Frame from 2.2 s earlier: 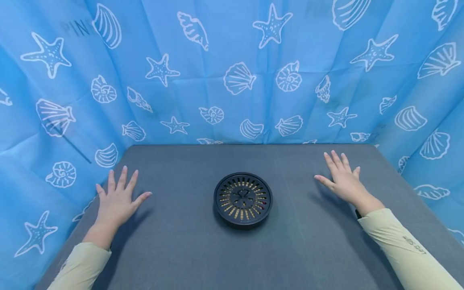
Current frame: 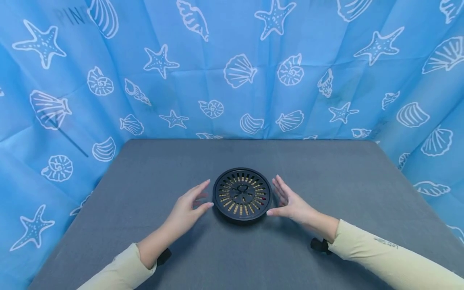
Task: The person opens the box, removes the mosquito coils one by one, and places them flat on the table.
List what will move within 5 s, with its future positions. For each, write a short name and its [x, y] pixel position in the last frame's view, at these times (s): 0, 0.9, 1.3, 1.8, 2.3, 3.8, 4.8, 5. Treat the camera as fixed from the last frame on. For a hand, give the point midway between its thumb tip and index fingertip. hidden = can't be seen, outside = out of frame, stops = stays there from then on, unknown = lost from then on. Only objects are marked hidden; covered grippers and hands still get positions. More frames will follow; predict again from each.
left hand: [216, 192] [237, 187] [242, 186] [248, 184] stops
right hand: [277, 192] [269, 196] stops

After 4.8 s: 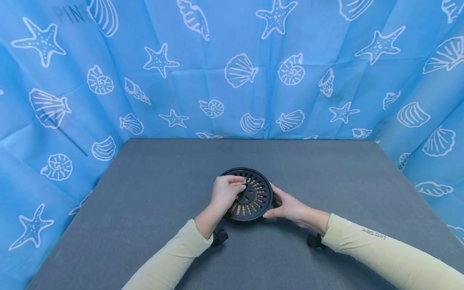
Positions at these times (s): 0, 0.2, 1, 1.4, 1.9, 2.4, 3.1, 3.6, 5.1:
black slotted round lid: [244, 194] [244, 194] [243, 192] [231, 188] [203, 187] [184, 190] [171, 192] [170, 193] [167, 192]
left hand: [250, 182] [250, 183] [246, 179] [231, 175] [204, 173] [184, 177] [173, 181] [170, 181] [198, 179]

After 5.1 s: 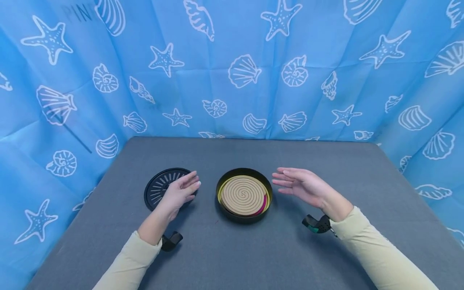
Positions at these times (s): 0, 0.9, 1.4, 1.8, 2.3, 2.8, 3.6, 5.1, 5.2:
tan mosquito coil: [243, 196] [243, 196] [243, 196] [240, 196] [240, 195] [241, 194] [247, 190] [284, 155] [284, 154]
left hand: [201, 177] [228, 191] unknown
right hand: [284, 170] [271, 172] [270, 173] [267, 172] [268, 170] [255, 173] [260, 180] [301, 152] [301, 152]

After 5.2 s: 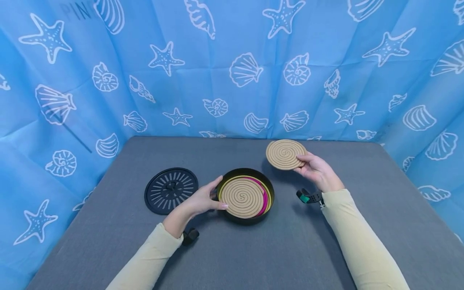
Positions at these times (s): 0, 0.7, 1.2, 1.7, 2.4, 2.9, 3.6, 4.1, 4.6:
right hand: [303, 151] [299, 155] [306, 152] [319, 155] [310, 159] [289, 163] [269, 168] [267, 170] [265, 166]

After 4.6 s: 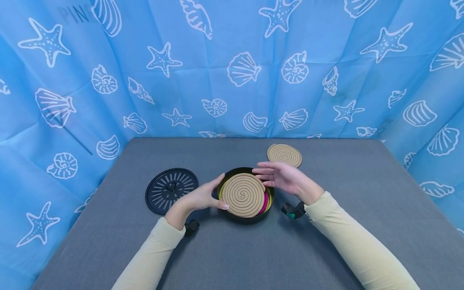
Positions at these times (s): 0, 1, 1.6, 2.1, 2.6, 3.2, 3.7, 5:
tan mosquito coil: [243, 196] [244, 197] [250, 190] [262, 177] [278, 165] [303, 153] [314, 149] [326, 152]
right hand: [264, 165] [254, 181] [262, 178] [278, 166] [295, 156] [321, 147] [333, 145] [342, 155]

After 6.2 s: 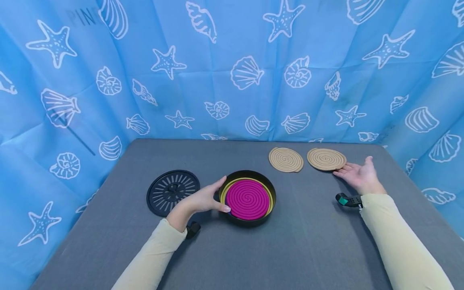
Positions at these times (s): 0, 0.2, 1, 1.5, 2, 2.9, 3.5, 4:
right hand: [363, 162] [367, 164] [368, 169] [354, 163] [333, 160] [290, 172] [269, 174] [262, 175]

